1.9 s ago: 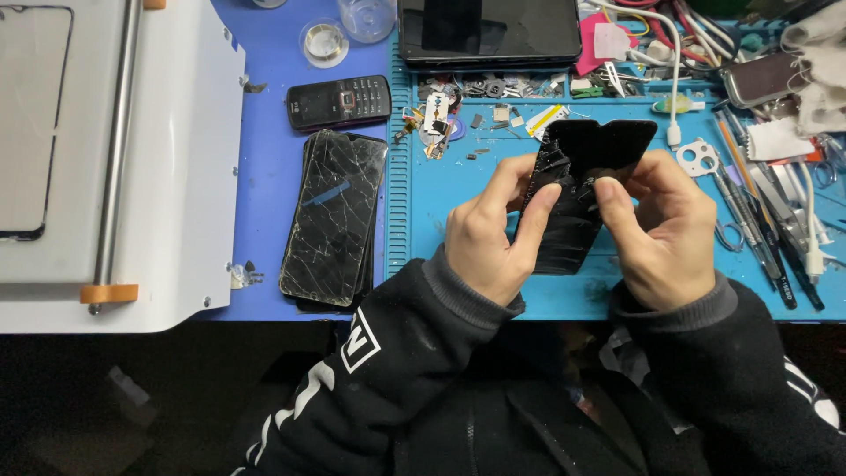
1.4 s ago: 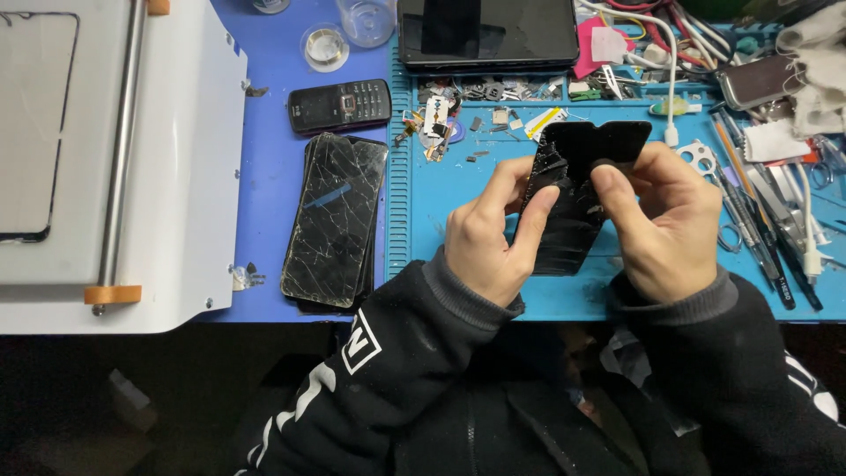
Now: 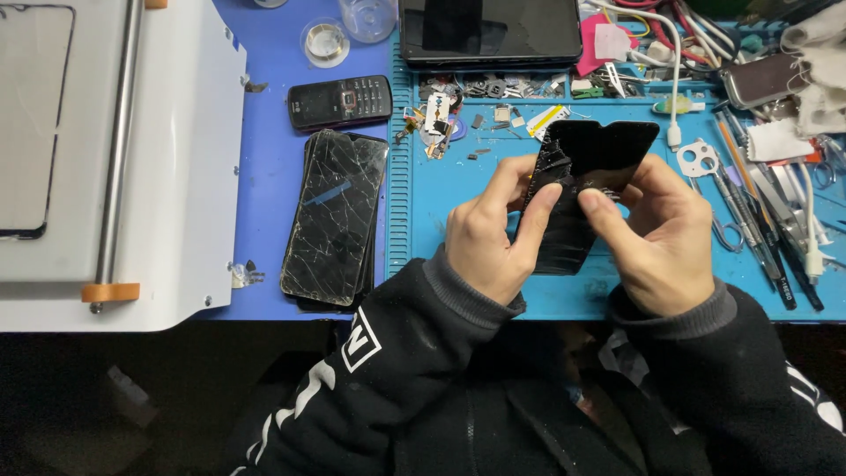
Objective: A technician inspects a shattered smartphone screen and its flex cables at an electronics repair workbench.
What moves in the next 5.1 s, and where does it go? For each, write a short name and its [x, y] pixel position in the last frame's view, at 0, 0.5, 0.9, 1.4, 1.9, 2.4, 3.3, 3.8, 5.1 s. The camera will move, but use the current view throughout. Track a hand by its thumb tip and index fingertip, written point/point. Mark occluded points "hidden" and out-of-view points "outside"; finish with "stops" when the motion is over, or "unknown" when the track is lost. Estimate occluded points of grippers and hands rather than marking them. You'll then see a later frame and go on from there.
left hand: [554, 192]/[542, 165] [556, 192]/[547, 162] [555, 192]/[544, 165] [555, 191]/[547, 164] [556, 192]/[544, 164] [556, 194]/[547, 167] [556, 191]/[546, 165] [546, 186]/[544, 170] [557, 161]/[561, 137]
right hand: [587, 198]/[592, 168] [591, 187]/[592, 163] [599, 184]/[600, 171] [599, 185]/[595, 163] [598, 198]/[597, 169] [589, 202]/[592, 170] [591, 196]/[588, 169] [601, 172]/[606, 136] [586, 152]/[593, 124]

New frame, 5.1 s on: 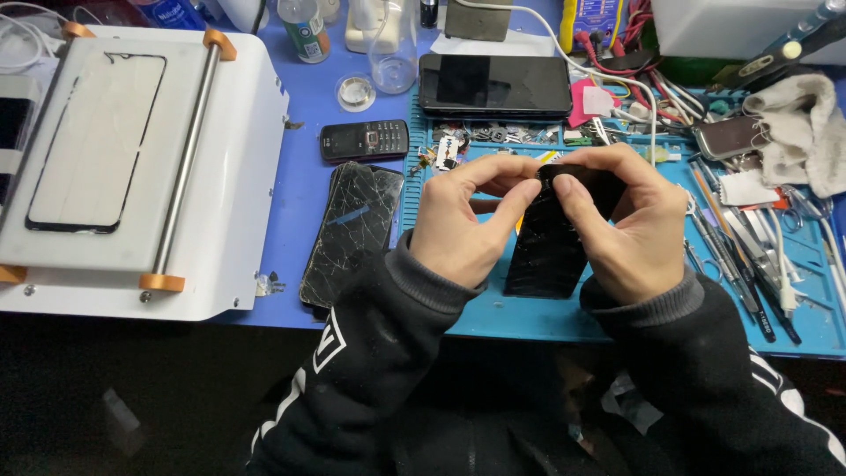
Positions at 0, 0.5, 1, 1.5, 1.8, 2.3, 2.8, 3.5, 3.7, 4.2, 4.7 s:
left hand: [534, 188]/[539, 171] [541, 175]/[542, 161] [542, 172]/[542, 162] [535, 163]/[541, 168] [541, 181]/[547, 160] [534, 172]/[540, 166] [539, 191]/[549, 162] [539, 186]/[546, 159] [543, 203]/[548, 157] [541, 189]/[546, 161] [546, 181]/[549, 169]
right hand: [561, 184]/[566, 162] [563, 179]/[567, 159] [560, 175]/[564, 157] [563, 174]/[567, 155] [564, 172]/[567, 153] [551, 178]/[564, 157] [560, 167]/[566, 156] [558, 175]/[567, 157] [550, 174]/[571, 154] [559, 174]/[568, 154] [545, 194]/[572, 161]

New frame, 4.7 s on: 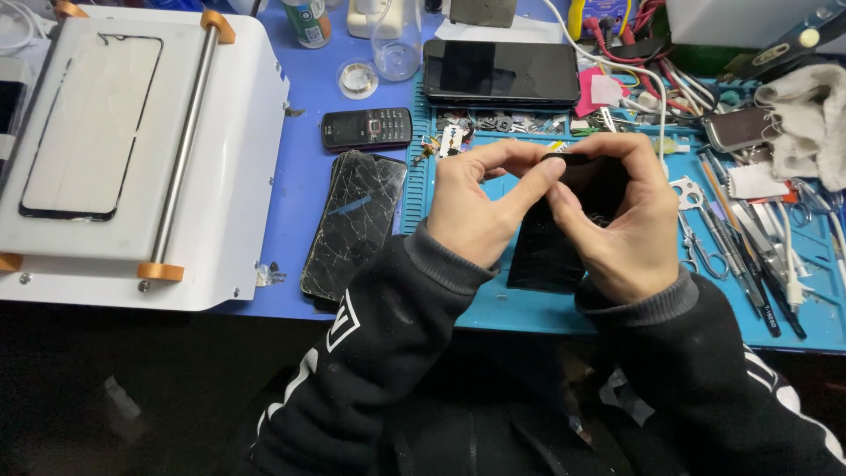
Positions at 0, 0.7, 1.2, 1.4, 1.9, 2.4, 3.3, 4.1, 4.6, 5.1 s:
left hand: [555, 171]/[557, 159] [542, 177]/[546, 159] [544, 201]/[542, 162] [542, 205]/[540, 168] [537, 217]/[541, 180] [545, 202]/[544, 178] [540, 208]/[542, 175] [542, 207]/[544, 184] [544, 203]/[541, 180] [545, 194]/[540, 183]
right hand: [553, 184]/[582, 150] [555, 177]/[581, 147] [570, 188]/[593, 167] [551, 200]/[583, 172] [566, 197]/[592, 180] [560, 207]/[592, 179] [576, 202]/[592, 187] [566, 193]/[585, 180] [561, 209]/[577, 169] [556, 208]/[575, 168]

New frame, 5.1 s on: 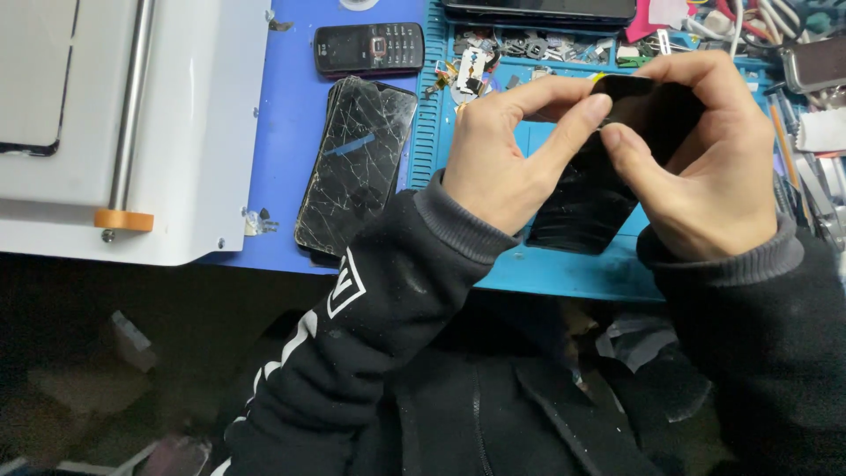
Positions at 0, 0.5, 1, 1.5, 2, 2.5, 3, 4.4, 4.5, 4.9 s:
left hand: [598, 111]/[592, 97] [593, 140]/[600, 88] [601, 127]/[606, 89] [591, 114]/[597, 89] [597, 145]/[604, 80] [596, 136]/[604, 85] [589, 124]/[594, 92] [597, 125]/[603, 87] [585, 123]/[590, 91] [588, 141]/[602, 89]
right hand: [609, 131]/[644, 75] [616, 113]/[640, 70] [610, 141]/[642, 72] [607, 136]/[644, 73] [612, 120]/[643, 72] [620, 125]/[640, 77] [601, 143]/[645, 81] [604, 133]/[645, 72] [601, 139]/[645, 71] [605, 118]/[645, 71]

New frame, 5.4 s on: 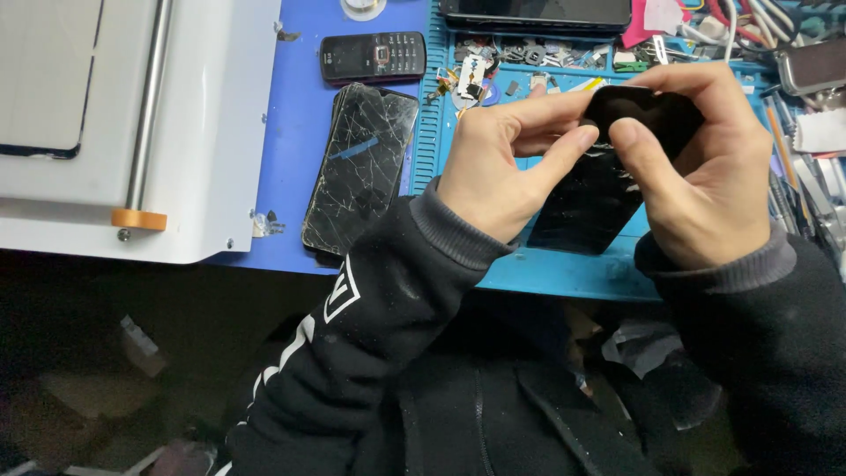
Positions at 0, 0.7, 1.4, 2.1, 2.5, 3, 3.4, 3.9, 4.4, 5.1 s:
left hand: [588, 138]/[596, 86] [583, 133]/[584, 115] [577, 133]/[582, 109] [582, 130]/[584, 107] [578, 162]/[591, 94] [576, 138]/[595, 87] [580, 131]/[585, 106] [569, 151]/[587, 101] [575, 137]/[584, 97] [577, 138]/[596, 92]
right hand: [613, 141]/[641, 89] [608, 142]/[645, 88] [589, 150]/[643, 79] [591, 147]/[647, 75] [592, 123]/[645, 66] [602, 129]/[653, 62] [586, 140]/[644, 73] [589, 132]/[638, 71] [590, 148]/[640, 75] [597, 143]/[639, 76]

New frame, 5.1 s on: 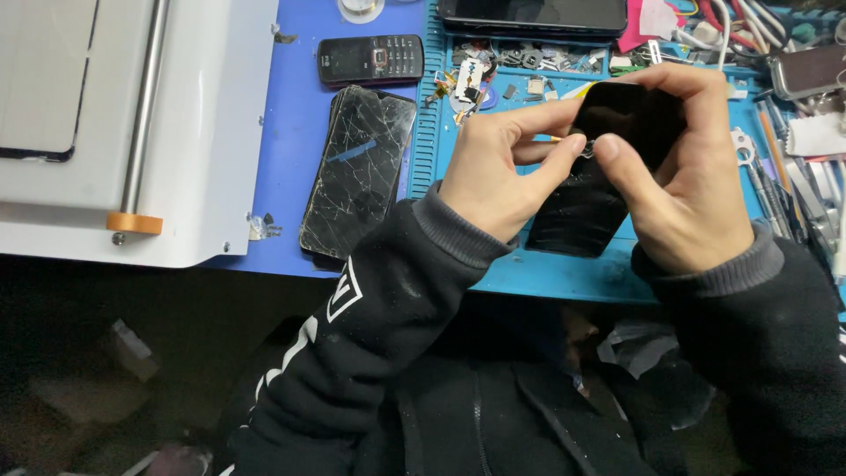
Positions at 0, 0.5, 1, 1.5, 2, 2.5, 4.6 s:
black smartphone display panel: [600, 163] [598, 167] [604, 160] [625, 153] [623, 163] [624, 162] [615, 176]
left hand: [578, 144]/[597, 98] [581, 139]/[592, 102] [587, 156]/[600, 94] [601, 128]/[594, 116] [592, 135]/[586, 129] [595, 134]/[589, 134] [587, 173]/[583, 169]
right hand: [598, 149]/[640, 84] [598, 160]/[637, 84] [603, 151]/[642, 77] [618, 135]/[688, 63] [604, 154]/[651, 89] [605, 149]/[656, 86] unknown

